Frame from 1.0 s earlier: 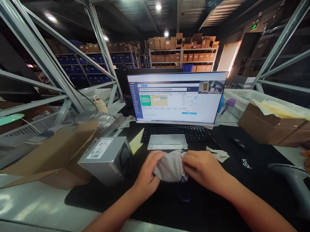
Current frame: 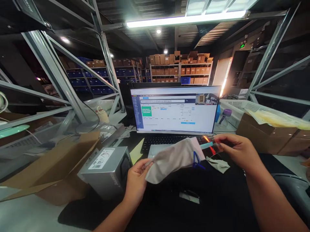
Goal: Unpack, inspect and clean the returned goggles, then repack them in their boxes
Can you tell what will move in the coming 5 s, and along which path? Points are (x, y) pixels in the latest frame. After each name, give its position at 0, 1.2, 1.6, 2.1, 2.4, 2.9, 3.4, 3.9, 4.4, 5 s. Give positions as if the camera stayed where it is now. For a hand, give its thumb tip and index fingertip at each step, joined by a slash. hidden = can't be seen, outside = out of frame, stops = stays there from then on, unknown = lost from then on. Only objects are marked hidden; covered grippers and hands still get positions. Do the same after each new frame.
red mirrored goggles: (205, 143) (164, 148) (179, 134) (185, 126) (174, 141) (185, 122) (204, 120) (199, 135) (188, 158) (187, 157)
grey drawstring pouch: (173, 160) (145, 189) (151, 182) (163, 173) stops
white protective sleeve: (196, 144) (163, 169) (158, 161) (159, 144) (156, 165) (162, 170) hidden hidden hidden hidden
left hand: (156, 163)/(154, 159) (145, 158)/(149, 164) (159, 171)/(161, 168) (149, 163)/(148, 151) (157, 165)/(160, 172) (165, 173)/(161, 184) (147, 179)/(153, 176) (179, 163)/(165, 131) (180, 163)/(180, 144) (176, 158)/(181, 149)
right hand: (215, 143)/(214, 142) (183, 153)/(181, 156) (192, 145)/(192, 146) (196, 144)/(197, 145) (184, 158)/(186, 159) (198, 141)/(201, 143) (225, 131)/(224, 131) (227, 137)/(223, 136) (206, 151)/(201, 152) (214, 147)/(211, 144)

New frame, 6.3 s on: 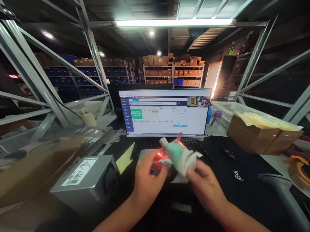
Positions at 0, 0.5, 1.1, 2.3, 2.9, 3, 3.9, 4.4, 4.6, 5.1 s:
red mirrored goggles: (169, 155) (182, 158) (187, 157) (177, 162) (166, 159) (167, 160) (181, 159) (164, 162) (171, 172) (176, 192)
white cleaning cloth: (183, 159) (186, 174) (189, 172) (182, 171) (190, 167) (187, 173) (184, 170) (211, 150) (207, 149) (183, 188)
left hand: (164, 163)/(165, 153) (175, 177)/(176, 158) (176, 181)/(179, 160) (172, 173)/(173, 152) (158, 164)/(163, 144) (160, 166)/(165, 145) (173, 178)/(181, 155) (150, 162)/(159, 149) (157, 168)/(166, 156) (168, 177)/(173, 172)
right hand: (188, 165)/(180, 165) (177, 175)/(180, 179) (187, 167)/(201, 177) (176, 176)/(188, 194) (188, 166)/(203, 170) (185, 171)/(200, 176) (183, 162)/(200, 169) (218, 156)/(238, 163) (216, 156)/(233, 165) (185, 187)/(203, 188)

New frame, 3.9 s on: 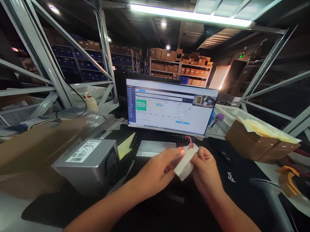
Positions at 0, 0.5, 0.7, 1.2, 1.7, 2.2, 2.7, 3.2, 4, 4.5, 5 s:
red mirrored goggles: (183, 153) (167, 153) (172, 163) (175, 181) (177, 180) (178, 181) (193, 142) (190, 152) (185, 157) (185, 156) (188, 159)
white cleaning cloth: (186, 162) (213, 148) (209, 147) (182, 179) (187, 182) (189, 188) (198, 153) (187, 172) (194, 158) (194, 158) (201, 160)
left hand: (173, 169)/(184, 149) (153, 151)/(163, 140) (159, 158)/(170, 148) (169, 168)/(174, 164) (171, 168)/(175, 166) (170, 169)/(175, 166) (161, 164)/(170, 145) (180, 170)/(185, 162) (176, 165)/(181, 163) (173, 164)/(179, 164) (178, 165)/(184, 165)
right hand: (186, 155)/(200, 164) (219, 154)/(237, 164) (217, 154)/(233, 164) (184, 179)/(201, 181) (186, 183)/(207, 184) (190, 193)/(212, 189) (198, 156)/(209, 168) (188, 164)/(205, 183) (197, 150)/(205, 164) (196, 151)/(205, 165) (201, 150)/(212, 158)

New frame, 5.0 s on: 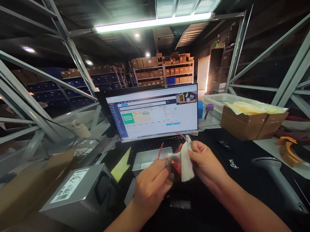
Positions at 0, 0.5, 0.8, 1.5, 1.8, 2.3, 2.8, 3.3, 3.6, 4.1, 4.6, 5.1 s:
red mirrored goggles: (175, 163) (180, 175) (169, 181) (169, 191) (173, 187) (168, 193) (180, 186) (178, 180) (176, 177) (170, 172) (161, 162) (166, 156)
white cleaning cloth: (186, 161) (204, 150) (179, 186) (175, 184) (186, 177) (176, 187) (199, 157) (196, 154) (195, 154) (198, 152) (174, 176) (168, 171)
left hand: (167, 173)/(173, 171) (162, 179)/(173, 179) (165, 180)/(169, 189) (166, 183)/(171, 189) (161, 185)/(166, 191) (166, 185)/(168, 192) (162, 183)/(168, 189) (158, 180)/(168, 183) (157, 181)/(166, 184) (153, 180)/(159, 183) (155, 173)/(156, 175) (159, 178)/(163, 172)
right hand: (182, 152)/(199, 155) (208, 150)/(227, 152) (179, 186)/(192, 181) (177, 188)/(193, 178) (192, 187)/(208, 169) (174, 192)/(192, 182) (200, 158)/(216, 150) (200, 153)/(218, 150) (200, 153)/(218, 151) (203, 151)/(225, 152) (177, 167)/(196, 163) (164, 175)/(189, 177)

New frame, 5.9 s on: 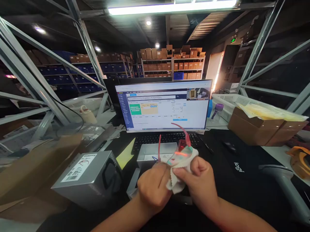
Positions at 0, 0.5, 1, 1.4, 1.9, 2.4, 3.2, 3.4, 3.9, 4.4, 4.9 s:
red mirrored goggles: (180, 155) (181, 159) (179, 158) (180, 153) (178, 154) (173, 158) (189, 175) (187, 178) (186, 179) (186, 181) (183, 188)
white cleaning cloth: (181, 171) (179, 175) (178, 175) (187, 163) (178, 175) (198, 154) (214, 152) (203, 160) (206, 164) (206, 163) (195, 184)
left hand: (173, 172)/(173, 171) (173, 174)/(173, 173) (175, 171)/(173, 170) (178, 171)/(177, 167) (173, 168)/(174, 169) (169, 169)/(170, 177) (174, 179)/(177, 178) (176, 184)/(180, 178) (173, 183)/(175, 177) (174, 183)/(174, 176) (176, 183)/(176, 185)
right hand: (176, 167)/(201, 175) (174, 174)/(200, 180) (175, 173)/(195, 175) (190, 153)/(193, 155) (179, 172)/(195, 172) (201, 146)/(211, 153) (216, 161)/(235, 166) (208, 171)/(226, 173) (207, 172)/(225, 167) (207, 171)/(224, 165) (188, 180)/(207, 179)

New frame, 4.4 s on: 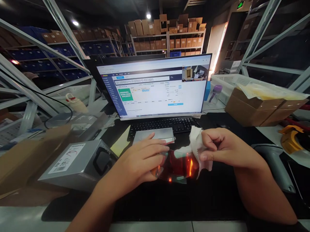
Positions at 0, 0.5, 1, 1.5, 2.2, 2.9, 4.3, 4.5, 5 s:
red mirrored goggles: (177, 166) (175, 173) (174, 166) (165, 143) (174, 139) (173, 135) (169, 139) (163, 137) (176, 154)
white cleaning cloth: (199, 148) (186, 169) (188, 164) (199, 131) (174, 159) (181, 148) (174, 154) (176, 142) (215, 132)
left hand: (165, 169)/(165, 163) (168, 169)/(168, 170) (161, 163)/(162, 163) (146, 152)/(148, 156) (165, 160)/(168, 156) (173, 158)/(171, 152) (164, 153)/(163, 149) (158, 147)/(157, 147) (166, 165)/(170, 166)
right hand: (199, 156)/(217, 149) (179, 165)/(199, 163) (189, 167)/(211, 154) (208, 123)/(220, 132) (171, 153)/(197, 156) (185, 133)/(190, 141) (169, 150)/(187, 157) (173, 148)/(193, 151) (218, 134)/(220, 136)

